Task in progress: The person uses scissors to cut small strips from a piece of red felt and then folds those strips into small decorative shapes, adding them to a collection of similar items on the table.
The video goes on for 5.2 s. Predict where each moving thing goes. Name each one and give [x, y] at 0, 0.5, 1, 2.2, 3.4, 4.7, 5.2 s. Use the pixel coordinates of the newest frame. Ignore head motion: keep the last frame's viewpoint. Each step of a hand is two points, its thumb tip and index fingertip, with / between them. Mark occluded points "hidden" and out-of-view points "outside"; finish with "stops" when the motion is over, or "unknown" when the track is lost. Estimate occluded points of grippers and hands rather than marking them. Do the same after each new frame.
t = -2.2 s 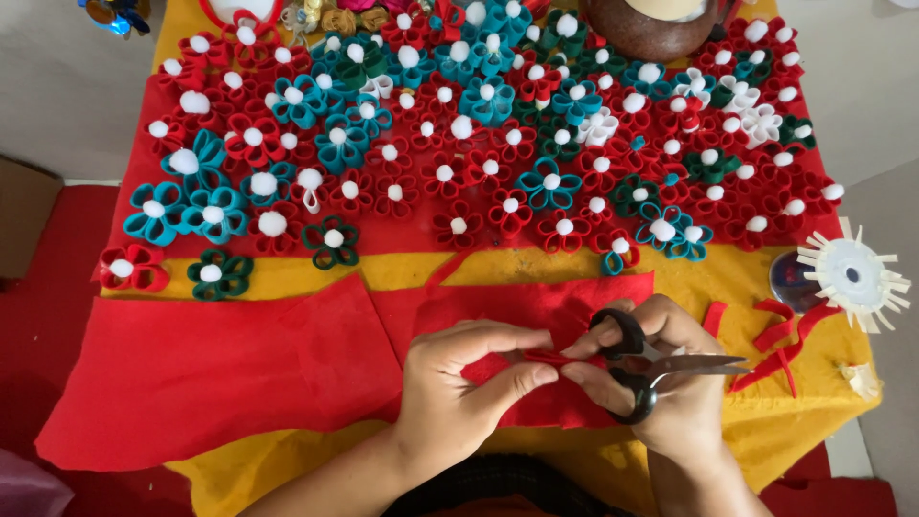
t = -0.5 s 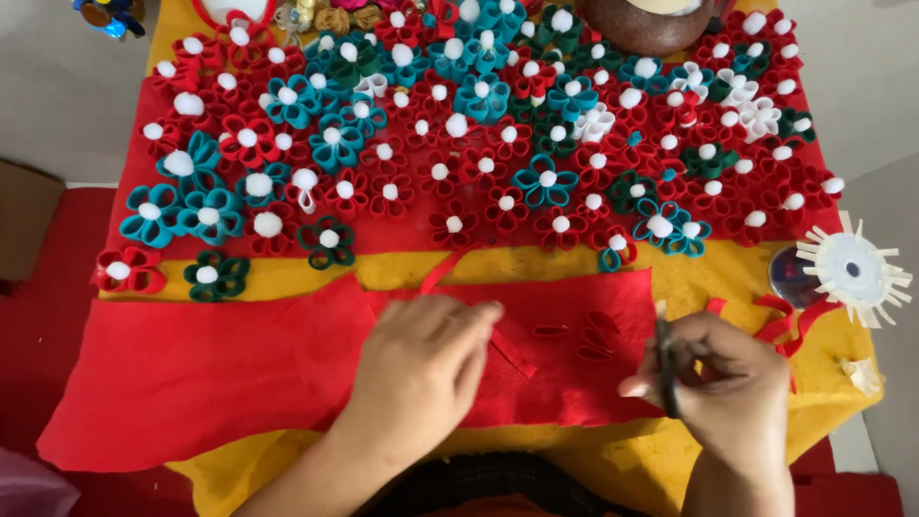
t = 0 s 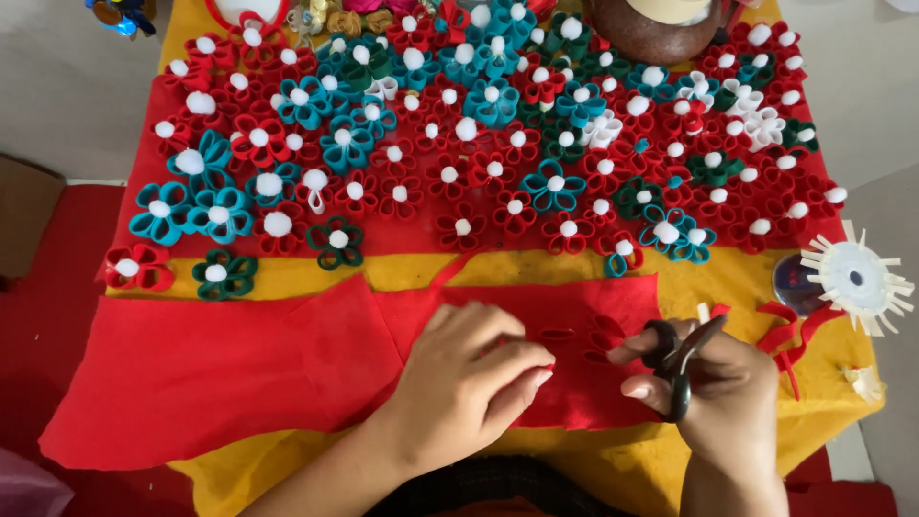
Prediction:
black-handled scissors: [681, 359] [633, 369] [651, 413] [639, 424] [649, 430] [655, 431] [650, 424]
red felt strip: [546, 372] [538, 365] [548, 368] [556, 352] [564, 384] [565, 380] [566, 373]
small piece of masking tape: [704, 312] [652, 348] [695, 443] [676, 460] [706, 471] [718, 467] [707, 444]
left hand: [541, 368]/[541, 361] [530, 328]/[525, 309] [553, 359]/[553, 319] [547, 362]/[553, 336] [553, 388]/[559, 388] [556, 385]/[568, 370] [557, 388]/[567, 358]
right hand: [624, 387]/[638, 347] [565, 391]/[589, 360] [571, 398]/[602, 374] [566, 389]/[591, 379] [567, 407]/[606, 387] [578, 403]/[612, 380] [577, 396]/[599, 383]

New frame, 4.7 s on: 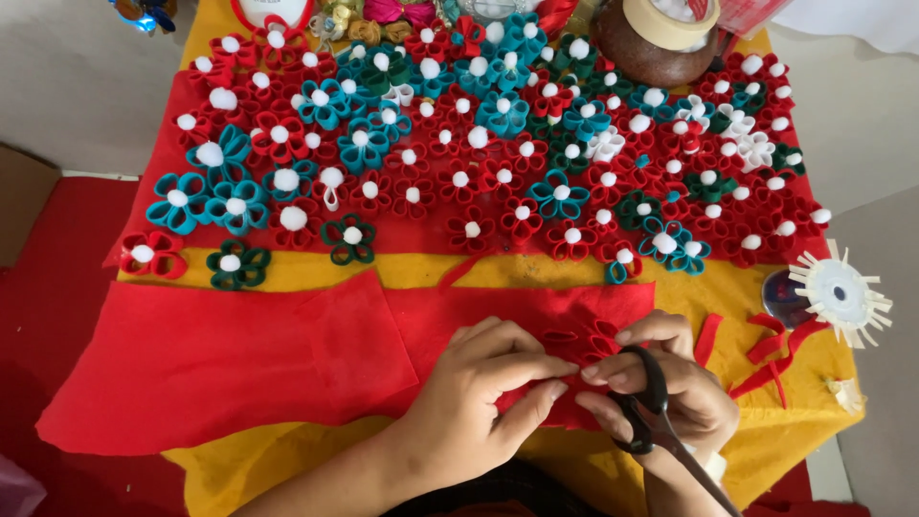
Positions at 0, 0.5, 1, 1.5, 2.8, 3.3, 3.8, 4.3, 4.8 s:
black-handled scissors: [659, 427] [653, 421] [625, 431] [586, 453] [590, 451] [515, 378] [453, 349] stops
red felt strip: [572, 379] [572, 373] [558, 415] [567, 424] [544, 398] [439, 381] [487, 369] [544, 380] [545, 376]
small piece of masking tape: [715, 465] [704, 443] [668, 409] hidden hidden [460, 365] [504, 367] [559, 384] [569, 388]
left hand: [563, 384]/[573, 370] [563, 387]/[573, 358] [559, 421]/[569, 410] [574, 430]/[579, 423] [536, 403]/[554, 406] [441, 373]/[455, 368] [485, 378]/[497, 374] [536, 384]/[538, 393] [539, 375]/[533, 387]
right hand: [582, 404]/[615, 382] [581, 397]/[601, 384] [600, 483]/[572, 421] [578, 501]/[546, 440] [595, 474]/[570, 411] [507, 415]/[530, 392] [538, 379]/[538, 363] [596, 380]/[580, 395] [560, 373]/[563, 382]

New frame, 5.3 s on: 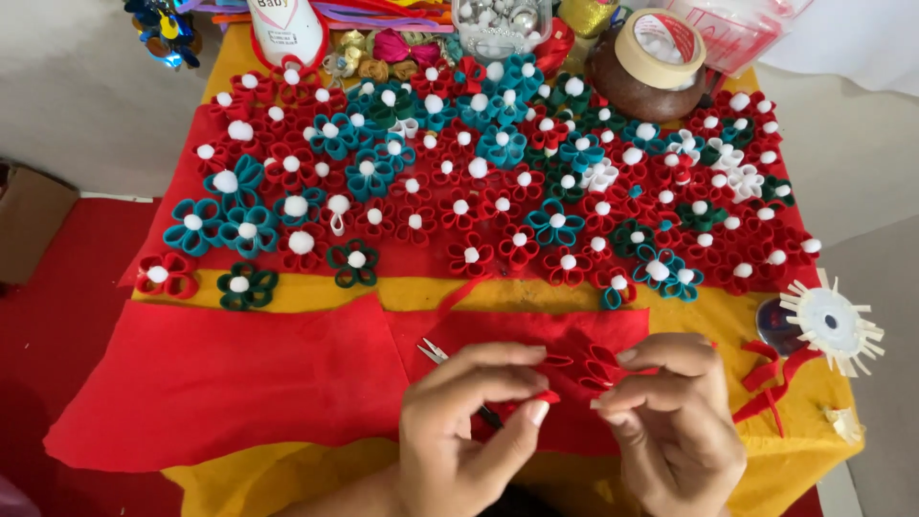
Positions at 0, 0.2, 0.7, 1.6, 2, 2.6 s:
red felt strip: [546, 398] [563, 405] [565, 400] stops
left hand: [541, 401]/[543, 392] [555, 407]/[558, 394] [555, 399]/[561, 394] [562, 403]/[564, 398] [558, 399]/[570, 391] [555, 401]/[566, 401]
right hand: [614, 399]/[605, 398] [607, 420]/[594, 408] [586, 412]/[587, 399] [579, 401]/[586, 391] [579, 400]/[624, 391] [578, 408]/[584, 386]

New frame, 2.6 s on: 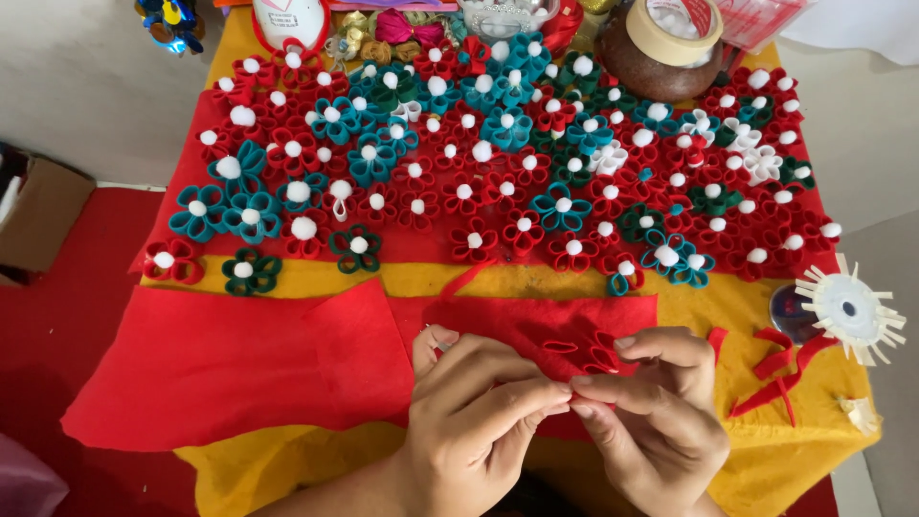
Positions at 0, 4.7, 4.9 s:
red felt strip: [573, 396] [527, 351] [528, 362]
left hand: [555, 394]/[567, 394] [528, 353]/[515, 341] [521, 354]/[516, 350]
right hand: [582, 401]/[588, 378] outside [579, 433]/[587, 426]

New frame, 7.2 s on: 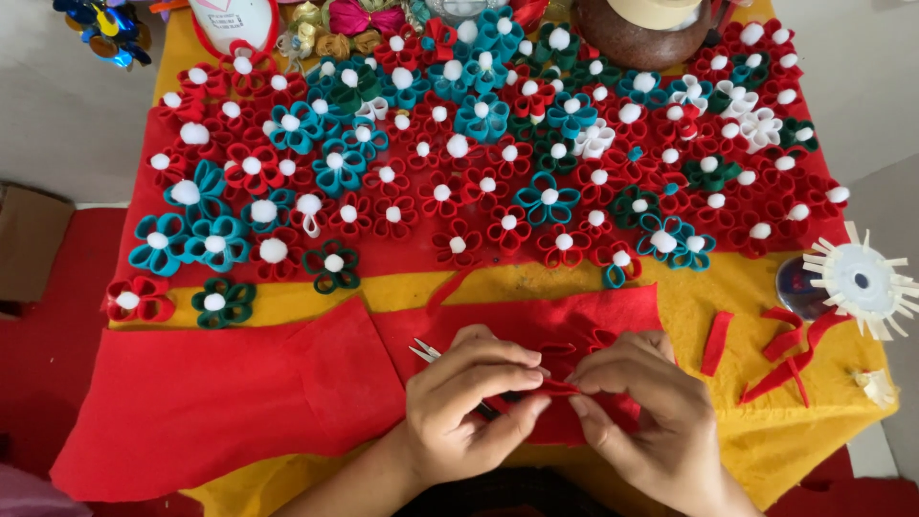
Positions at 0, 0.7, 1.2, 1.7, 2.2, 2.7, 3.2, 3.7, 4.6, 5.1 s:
red felt strip: [557, 388] [558, 386] [557, 384] [555, 384] [602, 340] [559, 328] stops
left hand: [546, 398]/[534, 378] [542, 383]/[531, 373] [544, 382]/[532, 373] [545, 383]/[531, 371] [546, 401]/[523, 362] [530, 380]/[523, 370] [518, 381]/[506, 350] [560, 390]/[544, 348] [556, 354]/[584, 317] [530, 338]/[522, 314]
right hand: [574, 399]/[577, 393] [580, 400]/[572, 380] [579, 394]/[569, 386] [564, 400]/[567, 383] [609, 351]/[621, 346] [579, 333]/[573, 325] [574, 335]/[574, 317] [602, 322]/[594, 303] [601, 350]/[598, 328] [726, 333]/[721, 293]

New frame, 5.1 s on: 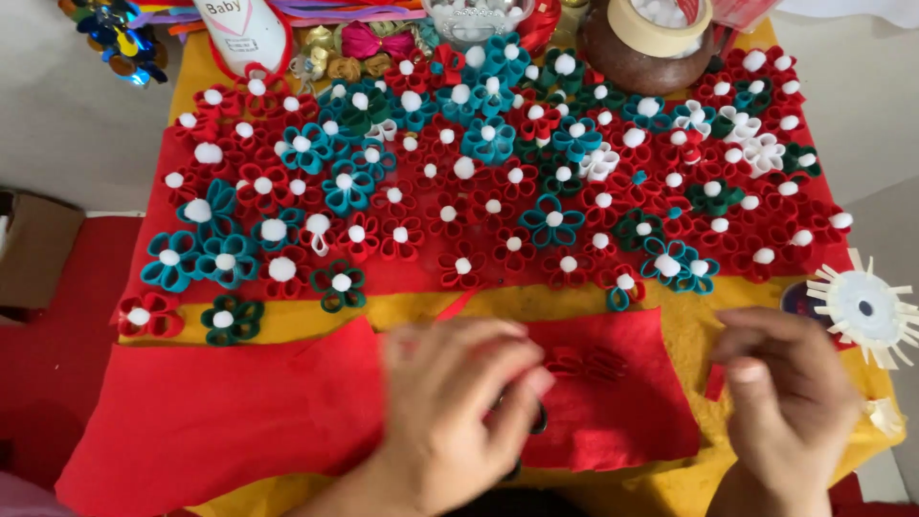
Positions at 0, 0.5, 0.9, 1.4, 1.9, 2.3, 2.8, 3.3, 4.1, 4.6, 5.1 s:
black-handled scissors: [503, 409] [503, 409] [503, 409] [503, 409] [503, 409] [503, 409] [494, 410] [525, 408] [636, 397] [675, 382] [649, 435]
red felt strip: hidden hidden [547, 398] [543, 375] [563, 400] [482, 329] [452, 332] [433, 355] [533, 407] [558, 425] [518, 364]
left hand: [535, 365]/[528, 341] [480, 350]/[491, 326] [525, 398]/[542, 372] [522, 400]/[507, 401] [535, 437]/[557, 426] [484, 373]/[488, 334] [460, 363]/[476, 326] [426, 360]/[457, 363] [510, 450]/[532, 442] [537, 455]/[519, 441] [517, 419]/[535, 391]
right hand: [732, 362]/[727, 320] [634, 402]/[629, 397] [576, 400]/[575, 377] [570, 391]/[597, 335] [601, 371]/[600, 364] [508, 449]/[517, 406] [518, 449]/[534, 411] [560, 450]/[563, 401] [551, 406]/[583, 378] [585, 420]/[600, 381] [644, 516]/[576, 374]

